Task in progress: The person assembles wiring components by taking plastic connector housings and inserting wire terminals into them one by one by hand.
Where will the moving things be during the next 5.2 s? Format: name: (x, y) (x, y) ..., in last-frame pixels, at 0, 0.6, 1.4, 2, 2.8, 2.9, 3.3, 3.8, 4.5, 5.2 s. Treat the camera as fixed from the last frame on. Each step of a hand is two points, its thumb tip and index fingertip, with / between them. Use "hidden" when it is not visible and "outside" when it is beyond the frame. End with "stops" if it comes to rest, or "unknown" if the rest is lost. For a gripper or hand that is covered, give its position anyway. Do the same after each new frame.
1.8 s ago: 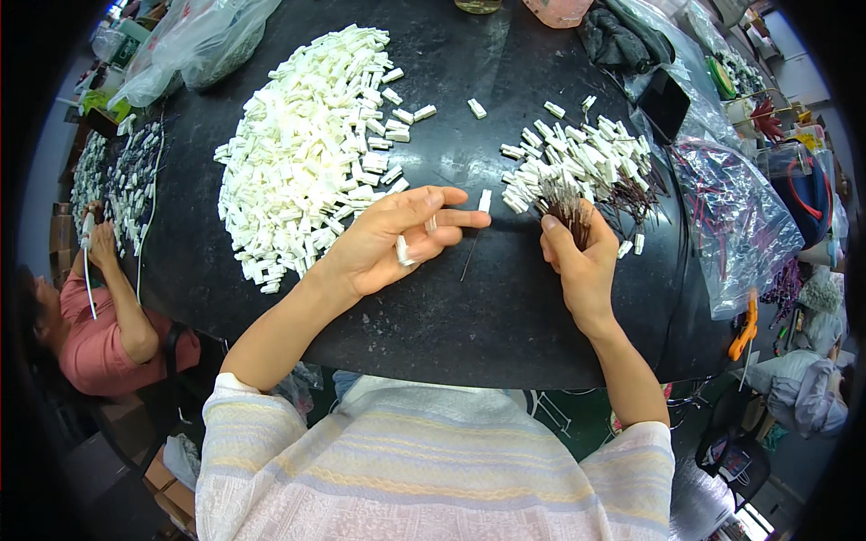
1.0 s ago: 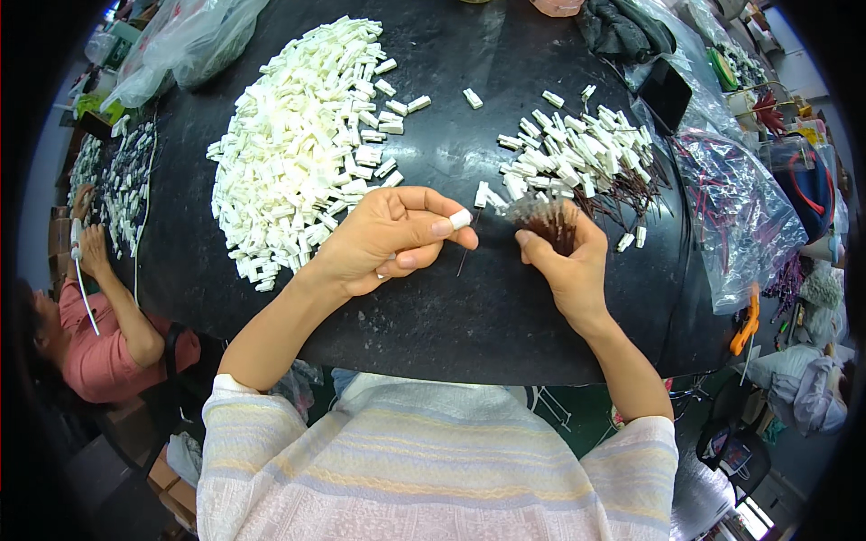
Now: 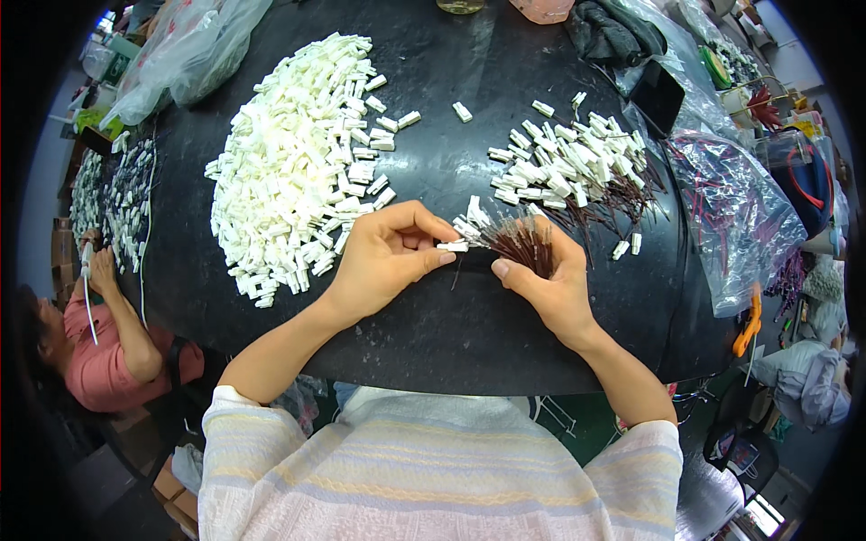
bundle of brown wires: (521, 242) (512, 243) (503, 247) (478, 230) (639, 129) (680, 141) (589, 149) (556, 207) (542, 227) (542, 225)
white connector housing: hidden hidden hidden hidden hidden hidden hidden (452, 150) (437, 218) (464, 230)
white connector housing: hidden hidden hidden hidden hidden hidden hidden (441, 164) (429, 211) (416, 265)
left hand: (450, 258)/(449, 240) (449, 257)/(451, 252) (448, 260)/(452, 250) (434, 226)/(440, 211) (519, 102)/(523, 106) (556, 101)/(556, 87) (415, 61)/(445, 55) (451, 133)/(480, 123) (443, 183)/(460, 219) (451, 216)/(473, 212)
right hand: (500, 262)/(506, 250) (493, 260)/(500, 254) (485, 262)/(489, 255) (463, 254)/(466, 250) (630, 142)/(615, 147) (666, 142)/(650, 145) (585, 166)/(581, 161) (542, 214)/(531, 221) (512, 242)/(516, 242) (508, 244)/(514, 240)

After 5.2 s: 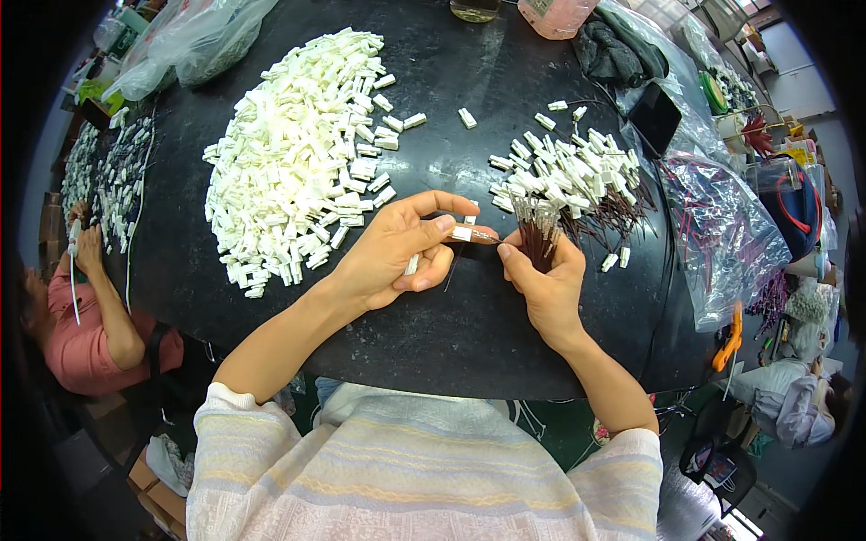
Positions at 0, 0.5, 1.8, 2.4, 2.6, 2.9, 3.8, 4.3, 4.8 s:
bundle of brown wires: (537, 234) (536, 236) (534, 241) (526, 245) (517, 245) (586, 193) (679, 183) (556, 186) (568, 188)
white connector housing: (461, 234) (478, 241) hidden hidden hidden hidden hidden hidden hidden
white connector housing: (411, 265) hidden (447, 219) (467, 249) (467, 249) (539, 223) hidden hidden hidden
left hand: (450, 219)/(471, 217) (467, 242)/(477, 233) (449, 223)/(473, 210) (462, 256)/(468, 241) (458, 257)/(464, 244) (454, 237)/(466, 199) (517, 134)/(538, 115) (375, 106)/(371, 83) (348, 63)/(344, 51)
right hand: (502, 250)/(508, 247) (503, 252)/(507, 247) (505, 252)/(511, 243) (499, 258)/(506, 250) (494, 262)/(503, 255) (570, 210)/(565, 216) (659, 188)/(641, 195) (543, 196)/(529, 208) (556, 189)/(555, 195)

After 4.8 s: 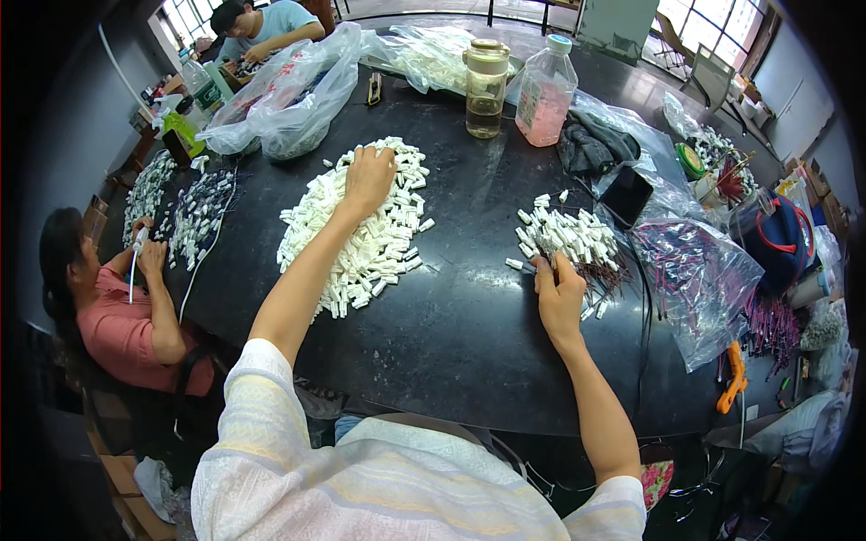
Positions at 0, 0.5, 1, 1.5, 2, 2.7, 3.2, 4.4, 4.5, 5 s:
bundle of brown wires: (549, 260) (546, 261) (538, 272) (531, 285) (538, 289) (527, 297) (525, 295) (548, 283) (547, 285) (552, 266)
handful of white connector housings: (372, 157) (338, 154) (381, 194) (441, 283) (441, 285) (445, 293) (450, 298) (452, 300) (445, 301) (447, 289)
white connector housing: hidden hidden hidden (469, 267) (468, 266) (473, 284) (479, 283) hidden hidden hidden
left hand: (394, 167)/(391, 158) (331, 128)/(343, 131) (383, 174)/(407, 167) (462, 265)/(476, 268) (465, 269)/(480, 275) (469, 273)/(481, 280) (469, 271)/(485, 282) (473, 276)/(493, 282) (471, 277)/(489, 283) (470, 268)/(482, 270)
right hand: (540, 261)/(541, 267) (533, 264)/(529, 271) (525, 278)/(522, 279) (511, 290)/(513, 289) (514, 295)/(519, 293) (501, 309)/(509, 306) (498, 304)/(506, 303) (529, 287)/(533, 287) (528, 289)/(531, 286) (540, 271)/(538, 278)

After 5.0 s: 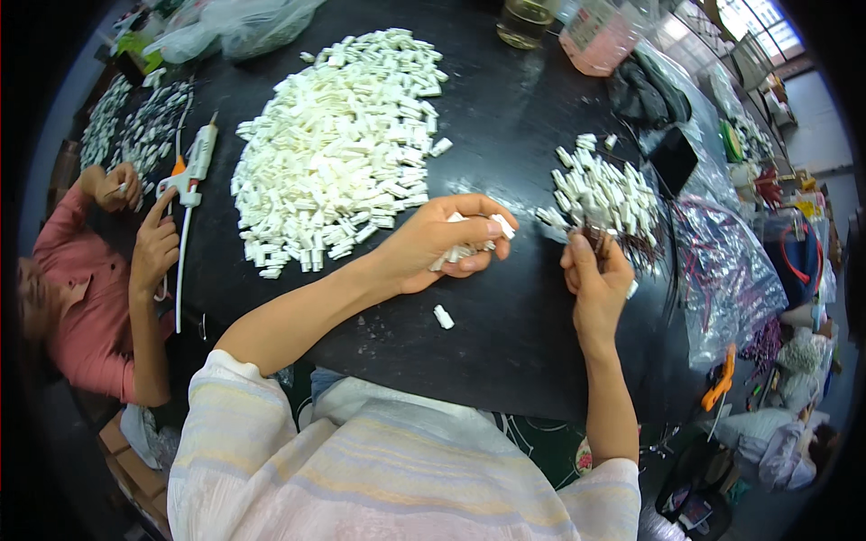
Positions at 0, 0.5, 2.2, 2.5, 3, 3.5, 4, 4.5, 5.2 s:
bundle of brown wires: (593, 235) (665, 241) (566, 272) (603, 250) (656, 271) (549, 251) (575, 260) (558, 260) (565, 261)
handful of white connector housings: (463, 246) (463, 256) (488, 252) (481, 259) (458, 251) (461, 252) (490, 233) (471, 222) (462, 229)
white connector housing: (502, 226) (505, 236) (521, 268) hidden hidden hidden hidden hidden hidden
left hand: (498, 225)/(511, 227) (505, 238)/(518, 234) (515, 277)/(524, 267) (509, 239)/(528, 244) (489, 255)/(513, 245) (499, 249)/(517, 238) (518, 245)/(522, 245) (507, 238)/(511, 238) (499, 247)/(504, 242)
right hand: (578, 238)/(571, 244) (666, 244)/(665, 232) (541, 271)/(542, 275) (598, 239)/(589, 239) (627, 257)/(616, 246) (530, 259)/(524, 249) (548, 260)/(551, 250) (540, 266)/(549, 261) (537, 270)/(543, 270)

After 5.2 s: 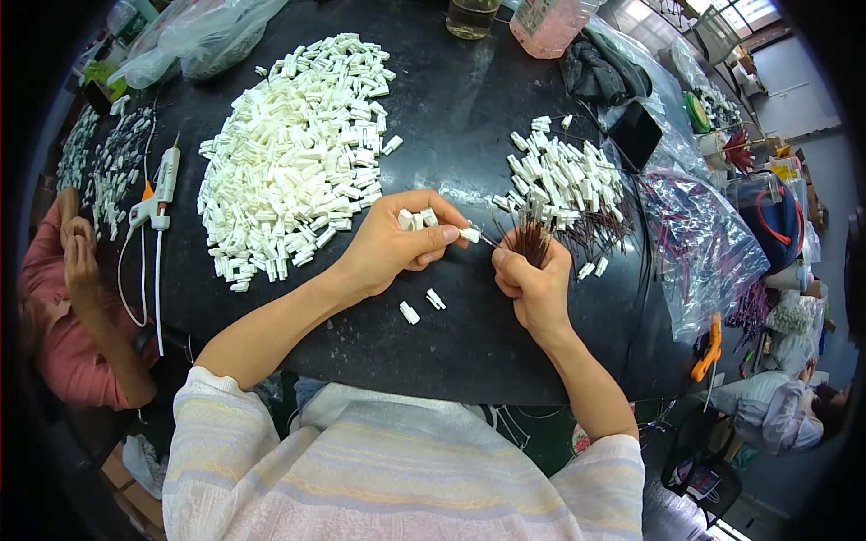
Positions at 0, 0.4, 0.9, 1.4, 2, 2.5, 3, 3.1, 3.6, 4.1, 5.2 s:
bundle of brown wires: (528, 239) (526, 245) (577, 218) (626, 225) (532, 252) (535, 251) (529, 253) (526, 255) (545, 239) (538, 235) (513, 257)
handful of white connector housings: (417, 219) (427, 240) (425, 239) (423, 238) (418, 249) (414, 249) (418, 235) (423, 236) (421, 243) (415, 245) (420, 236)
white connector housing: (436, 299) (436, 299) (440, 302) (464, 250) (456, 233) (456, 230) (462, 238) (465, 243) (501, 212) hidden hidden
white connector housing: (470, 234) (477, 255) hidden hidden hidden hidden hidden hidden hidden hidden hidden
white connector housing: hidden hidden hidden hidden hidden hidden hidden hidden hidden (445, 228) (465, 254)
left hand: (456, 233)/(461, 227) (466, 251)/(467, 248) (436, 293)/(447, 271) (457, 260)/(452, 257) (450, 216)/(450, 227) (451, 220)/(448, 227) (461, 235)/(453, 236) (463, 239)/(456, 238) (444, 213)/(468, 222) (447, 217)/(461, 224) (462, 250)/(464, 247)
right hand: (499, 252)/(506, 251) (494, 257)/(498, 258) (550, 214)/(544, 222) (598, 211)/(588, 210) (497, 255)/(501, 259) (499, 251)/(502, 256) (495, 254)/(498, 257) (491, 257)/(493, 258) (515, 236)/(514, 230) (513, 238)/(507, 229) (485, 263)/(491, 259)

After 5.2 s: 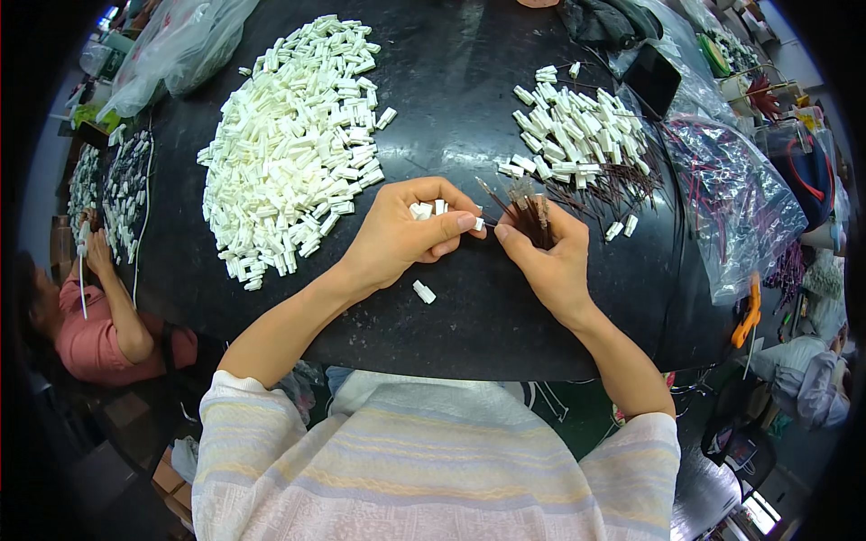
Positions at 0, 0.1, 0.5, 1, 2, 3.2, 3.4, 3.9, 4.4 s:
bundle of brown wires: (530, 222) (526, 221) (558, 192) (549, 203) (545, 214) (546, 197) (537, 197) (541, 200) (540, 209)
handful of white connector housings: (426, 210) (429, 210) (424, 219) (416, 202) (411, 203) hidden hidden (401, 186) (412, 195)
white connector housing: (424, 291) (424, 291) (424, 291) (424, 291) (424, 291) (427, 290) (440, 262) (456, 191) (463, 203)
white connector housing: (478, 223) (478, 224) (493, 182) hidden hidden hidden hidden hidden hidden
white connector housing: hidden hidden (449, 198) (462, 196) (470, 205) hidden hidden hidden hidden
left hand: (472, 219)/(475, 216) (473, 223)/(474, 219) (454, 181)/(479, 191) (463, 208)/(477, 195) (456, 210)/(467, 198) (421, 297)/(430, 275) (436, 269)/(437, 254) (450, 197)/(459, 193) (454, 210)/(465, 199)
right hand: (501, 231)/(508, 226) (500, 230)/(506, 226) (534, 196)/(530, 203) (524, 206)/(525, 207) (517, 225)/(519, 226) (517, 202)/(515, 203) (513, 204)/(512, 207) (514, 209)/(516, 215) (510, 217)/(513, 219)

